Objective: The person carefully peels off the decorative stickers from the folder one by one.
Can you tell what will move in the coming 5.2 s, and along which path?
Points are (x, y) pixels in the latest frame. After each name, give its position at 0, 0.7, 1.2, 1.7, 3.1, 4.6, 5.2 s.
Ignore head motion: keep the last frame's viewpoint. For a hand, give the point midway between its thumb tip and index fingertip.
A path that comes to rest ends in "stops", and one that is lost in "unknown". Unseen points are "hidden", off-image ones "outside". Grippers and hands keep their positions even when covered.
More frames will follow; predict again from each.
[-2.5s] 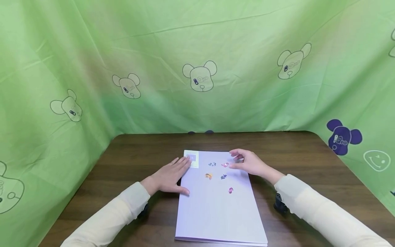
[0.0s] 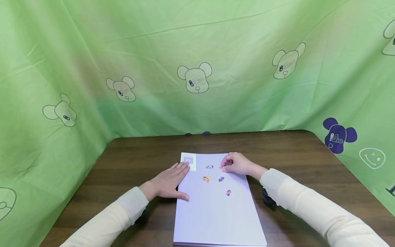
pale pink and white sticker: (222, 167) (222, 168) (222, 166) (223, 162) (247, 150) (252, 150) (252, 149)
right hand: (232, 168) (233, 169) (232, 165) (234, 160) (257, 150) (260, 151) (261, 150)

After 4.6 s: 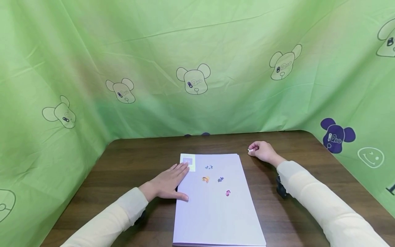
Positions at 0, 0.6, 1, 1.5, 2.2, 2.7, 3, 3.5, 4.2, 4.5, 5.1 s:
right hand: (259, 151) (260, 151) (260, 152) (260, 150) (251, 156) (241, 165) (236, 170) (232, 178) stops

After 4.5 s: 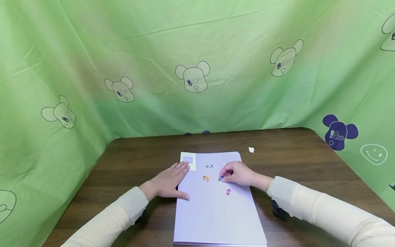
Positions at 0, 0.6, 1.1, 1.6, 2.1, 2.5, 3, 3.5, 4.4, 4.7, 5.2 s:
dark blue sticker: (220, 178) (220, 178) (220, 178) (220, 179) (220, 175) (221, 170) (225, 169) (232, 165) (251, 149) (256, 147) (260, 149)
right hand: (232, 179) (232, 179) (232, 179) (233, 179) (233, 175) (234, 172) (236, 168) (242, 163) (262, 150) (268, 147) (270, 149)

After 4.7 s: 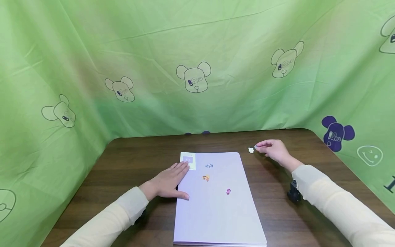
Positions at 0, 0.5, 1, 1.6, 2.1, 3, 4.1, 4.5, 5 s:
right hand: (267, 148) (269, 149) (269, 149) (269, 150) (270, 150) (270, 150) (242, 156) (230, 157) (223, 161)

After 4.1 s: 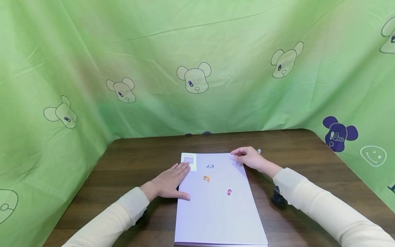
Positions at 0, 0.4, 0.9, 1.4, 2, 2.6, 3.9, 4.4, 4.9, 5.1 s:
light blue sticker: (210, 166) (210, 166) (210, 166) (209, 167) (209, 167) (209, 167) (209, 167) (211, 163) (215, 160) (218, 160)
right hand: (243, 156) (231, 158) (224, 162) (220, 166) (220, 168) (220, 168) (220, 167) (221, 163) (226, 159) (229, 158)

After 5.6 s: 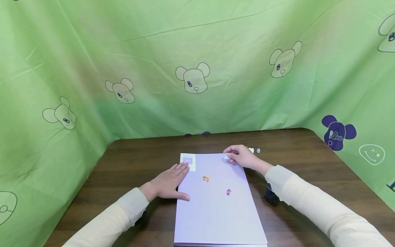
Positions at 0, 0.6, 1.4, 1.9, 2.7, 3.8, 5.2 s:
light blue sticker: (226, 157) (238, 151) (264, 147) (266, 148) stops
right hand: (237, 154) (250, 151) (275, 147) (277, 148) (277, 151) (278, 150) (240, 186)

